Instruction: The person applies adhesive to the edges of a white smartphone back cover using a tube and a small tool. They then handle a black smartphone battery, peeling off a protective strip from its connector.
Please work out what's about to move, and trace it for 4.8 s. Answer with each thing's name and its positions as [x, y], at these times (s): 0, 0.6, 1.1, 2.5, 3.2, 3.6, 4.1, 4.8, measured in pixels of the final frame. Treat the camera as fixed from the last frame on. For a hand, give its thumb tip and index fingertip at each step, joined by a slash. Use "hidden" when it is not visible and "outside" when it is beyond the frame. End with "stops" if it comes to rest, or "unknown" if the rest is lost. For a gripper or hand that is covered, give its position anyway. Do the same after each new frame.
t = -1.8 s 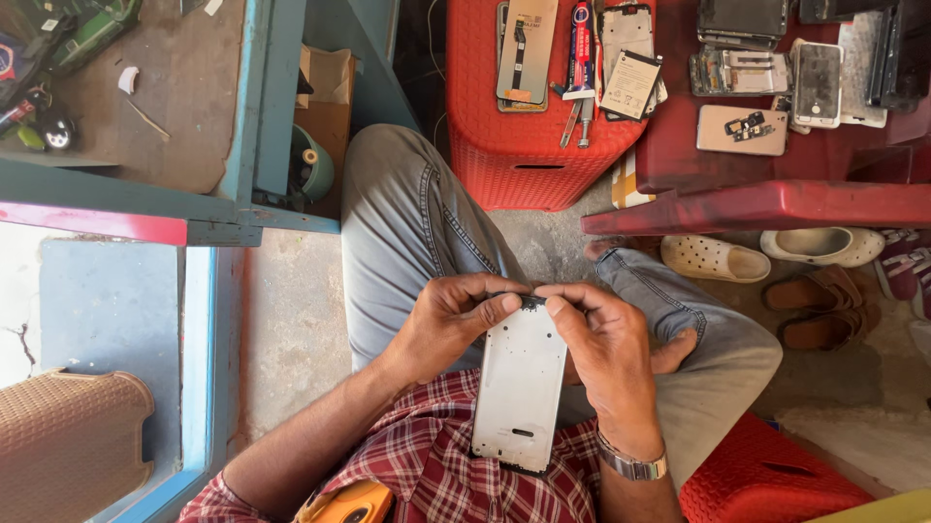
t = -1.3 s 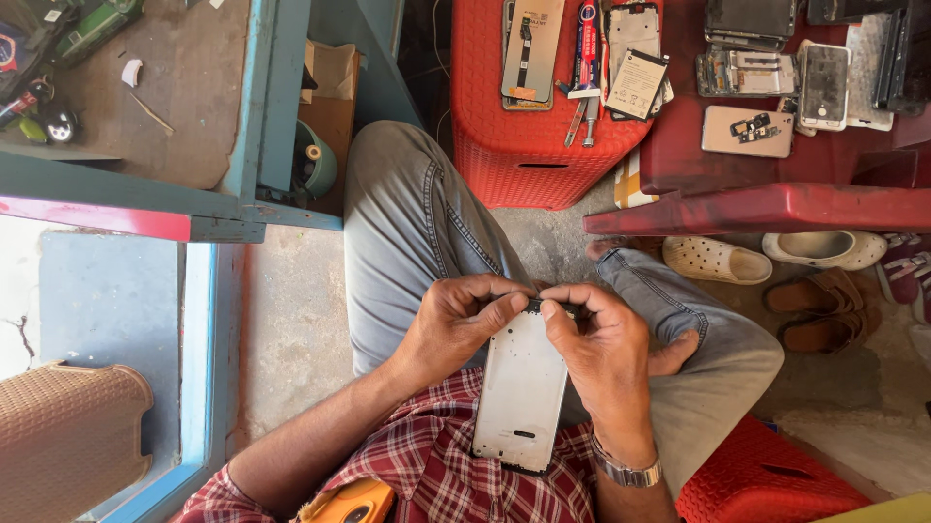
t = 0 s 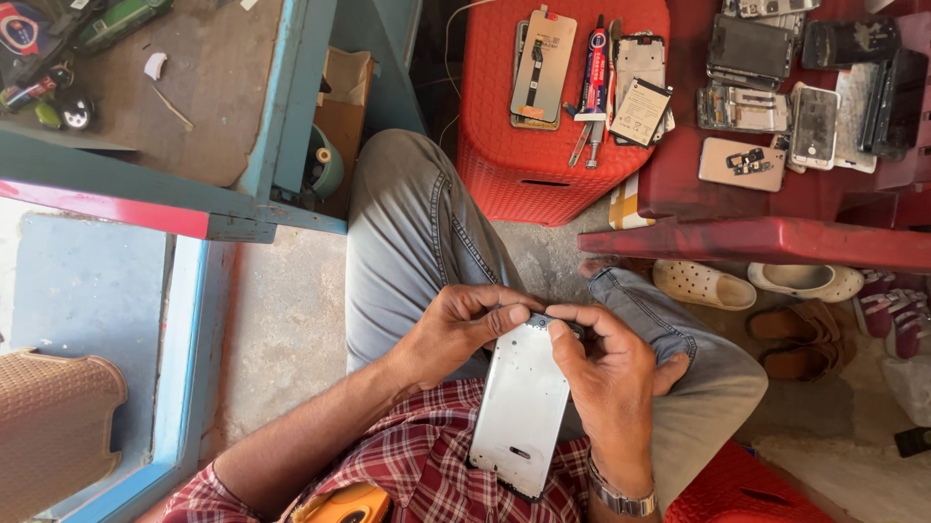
white smartphone frame: [522, 407] [520, 407] [522, 406] [519, 404] [520, 403] [519, 401] [518, 400] [514, 381]
left hand: [521, 314]/[541, 314] [527, 319]/[540, 321] [527, 328]/[542, 314] [529, 320]/[538, 320] [524, 314]/[539, 313] [514, 305]/[538, 310] [510, 309]/[534, 310] [507, 301]/[519, 284]
right hand: [550, 328]/[549, 312] [548, 327]/[549, 315] [555, 329]/[553, 315] [552, 324]/[548, 315] [562, 322]/[549, 313] [565, 314]/[548, 312] [549, 322]/[546, 308] [564, 320]/[566, 283]

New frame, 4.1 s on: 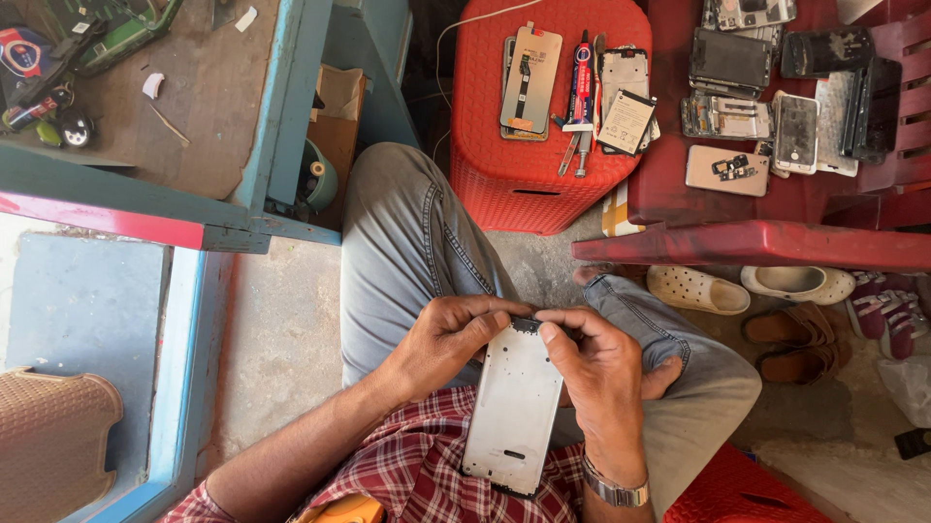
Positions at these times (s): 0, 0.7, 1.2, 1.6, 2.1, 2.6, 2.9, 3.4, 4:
white smartphone frame: [515, 407] [510, 388] [506, 391] [498, 395] [491, 346] [450, 295] [420, 277] [419, 272] [429, 280]
black RAJ-MF replacement phone screen: [531, 80] [531, 80] [531, 80] [531, 80] [531, 80] [531, 80] [531, 80] [532, 72] [559, 112]
left hand: [504, 317]/[527, 317] [501, 309]/[512, 292] [495, 303]/[510, 293] [495, 304]/[511, 298] [469, 277]/[475, 246] [448, 254]/[480, 246] [417, 246]/[439, 221] [416, 248]/[437, 215] [384, 210]/[444, 211]
right hand: [543, 329]/[539, 315] [558, 327]/[558, 290] [554, 340]/[544, 304] [553, 343]/[542, 305] [529, 349]/[521, 331] [517, 294]/[514, 283] [525, 146]/[550, 127] [496, 122]/[546, 103] [564, 158]/[555, 142]

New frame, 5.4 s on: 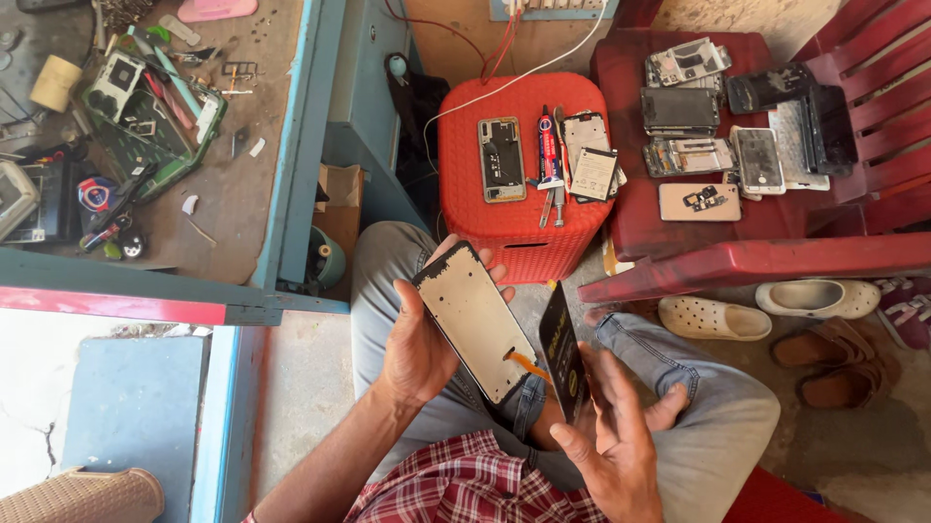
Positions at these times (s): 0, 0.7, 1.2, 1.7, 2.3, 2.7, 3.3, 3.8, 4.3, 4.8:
white smartphone frame: [474, 320] [490, 336] hidden hidden hidden [511, 340] [473, 343] [476, 344] [472, 336] [479, 324]
black RAJ-MF replacement phone screen: [561, 352] [516, 357] [509, 362] [514, 363] [494, 358] [506, 341] hidden hidden hidden [472, 326]
left hand: [395, 284]/[459, 237] [437, 351]/[485, 263] [436, 369]/[490, 274] [484, 338]/[508, 291] [448, 316]/[478, 274] [465, 285]/[479, 270] [425, 264]/[491, 246] [429, 264]/[489, 242] [431, 256]/[482, 236] [467, 258]/[453, 239]
right hand: [558, 429]/[602, 355] [507, 425]/[566, 349] [496, 430]/[540, 365] [500, 417]/[546, 369] [558, 425]/[558, 376] [527, 417]/[549, 378] [492, 437]/[507, 391] [494, 427]/[498, 413] [489, 448]/[506, 440] [496, 417]/[533, 394]

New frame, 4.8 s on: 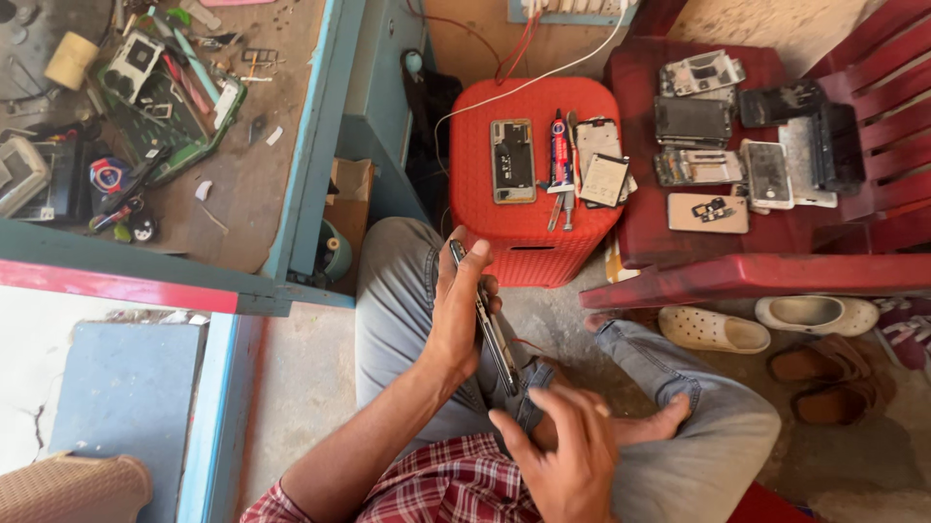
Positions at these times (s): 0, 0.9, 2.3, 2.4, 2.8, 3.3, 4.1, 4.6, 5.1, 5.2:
black RAJ-MF replacement phone screen: [480, 317] [547, 344] [538, 430] [538, 431] [538, 433] [540, 437] [538, 435] [537, 433] [538, 401] [546, 401]
left hand: [478, 247]/[463, 229] [501, 322]/[501, 285] [526, 382]/[544, 363] [527, 384]/[542, 367] [529, 385]/[544, 365] [527, 384]/[542, 367] [525, 387]/[542, 371] [535, 392]/[545, 356] [546, 355]/[551, 341] [553, 354]/[557, 341]
right hand: [500, 408]/[539, 387] [599, 403]/[591, 383] [587, 393]/[580, 378] [587, 394]/[580, 379] [587, 395]/[581, 378] [589, 398]/[585, 381] [586, 399]/[585, 382] [587, 394]/[584, 377] [584, 361]/[587, 354] [589, 363]/[589, 353]

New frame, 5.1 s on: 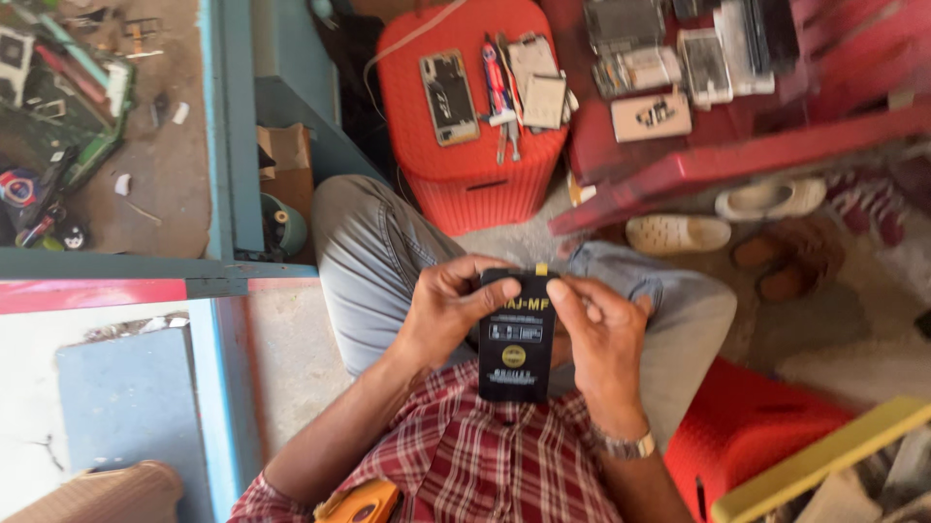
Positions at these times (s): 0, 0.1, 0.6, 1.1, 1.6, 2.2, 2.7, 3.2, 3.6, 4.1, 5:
black RAJ-MF replacement phone screen: [515, 336] [522, 334] [531, 336] [536, 338] [537, 330] [535, 328] [527, 325] [527, 339] [527, 345] [520, 333] [504, 264]
left hand: [512, 289]/[516, 275] [519, 287]/[522, 273] [528, 289]/[534, 278] [538, 292]/[548, 283] [540, 292]/[550, 280] [542, 296]/[550, 280] [539, 304]/[545, 282] [540, 301]/[544, 284] [538, 298]/[544, 286] [521, 277]/[529, 267] [445, 215]/[455, 214]
right hand: [554, 288]/[557, 281] [558, 288]/[558, 279] [567, 292]/[569, 271] [571, 292]/[575, 270] [574, 291]/[575, 268] [575, 293]/[574, 271] [570, 298]/[570, 275] [569, 296]/[569, 274] [569, 296]/[565, 272] [571, 293]/[577, 252] [556, 322]/[553, 318]

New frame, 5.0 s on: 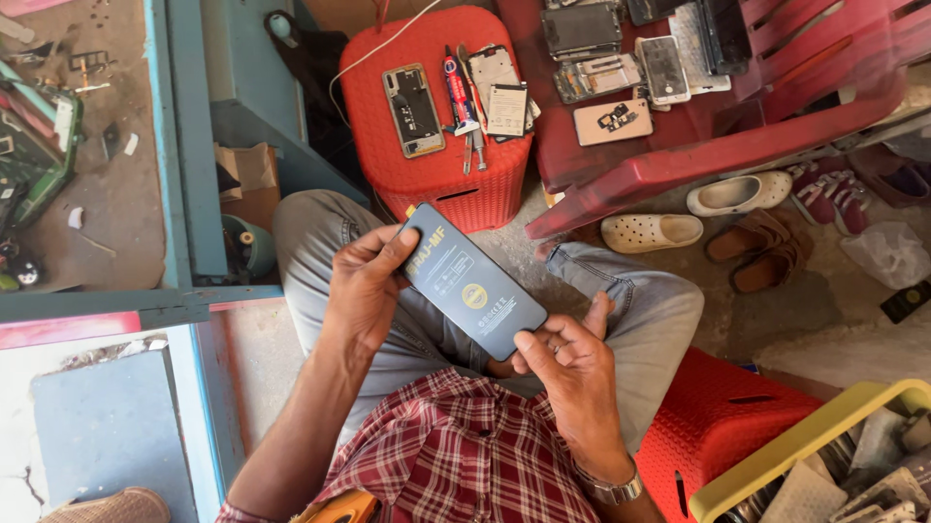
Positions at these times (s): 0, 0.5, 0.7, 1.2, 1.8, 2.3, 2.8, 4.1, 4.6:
black RAJ-MF replacement phone screen: [468, 282] [482, 290] [485, 292] [481, 285] [490, 292] [478, 332] [488, 313] [519, 287] [498, 272]
left hand: [407, 236]/[418, 233] [419, 261]/[432, 259] [423, 265]/[437, 263] [407, 268]/[415, 256] [431, 279]/[429, 263] [437, 284]/[448, 273] [454, 262]/[470, 254] [497, 228]/[509, 232] [434, 243]/[447, 235]
right hand: [521, 338]/[519, 333] [529, 331]/[536, 301] [528, 332]/[534, 303] [547, 323]/[553, 304] [560, 325]/[558, 319] [520, 397]/[508, 383] [517, 373]/[509, 375] [537, 355]/[529, 352] [554, 312]/[569, 307]

